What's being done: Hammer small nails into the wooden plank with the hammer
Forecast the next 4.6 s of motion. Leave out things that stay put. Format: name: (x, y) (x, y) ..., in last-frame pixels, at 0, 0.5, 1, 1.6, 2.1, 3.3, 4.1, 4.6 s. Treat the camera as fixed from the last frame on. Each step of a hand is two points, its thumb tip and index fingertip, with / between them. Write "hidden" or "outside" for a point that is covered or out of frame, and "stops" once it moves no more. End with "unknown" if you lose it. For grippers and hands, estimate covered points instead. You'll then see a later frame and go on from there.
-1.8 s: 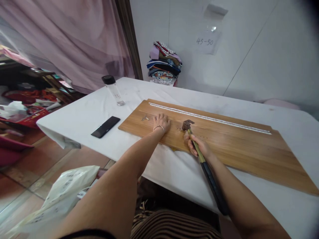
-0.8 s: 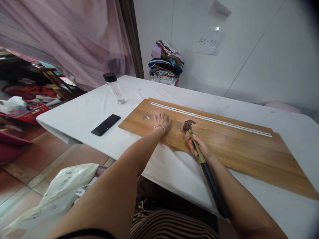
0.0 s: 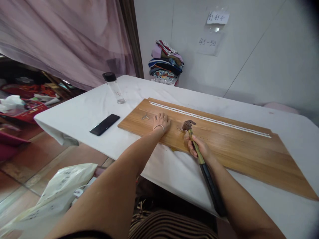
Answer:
left hand: (169, 119)/(168, 120) (169, 119)/(169, 119) (169, 119)/(169, 119) (169, 119)/(169, 119) (167, 119)/(168, 119) (166, 123)/(167, 122) (166, 131)/(167, 126) (167, 135)/(167, 131)

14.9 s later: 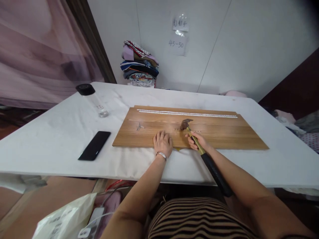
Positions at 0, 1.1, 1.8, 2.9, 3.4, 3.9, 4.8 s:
claw hammer with black grip: (204, 154) (203, 154) (174, 155) (167, 159) stops
left hand: (169, 138)/(169, 135) (169, 138)/(170, 135) (181, 125)/(181, 132) (178, 125)/(179, 132) stops
right hand: (189, 131)/(186, 136) (186, 132)/(185, 136) (175, 129)/(171, 133) (214, 128)/(213, 127) stops

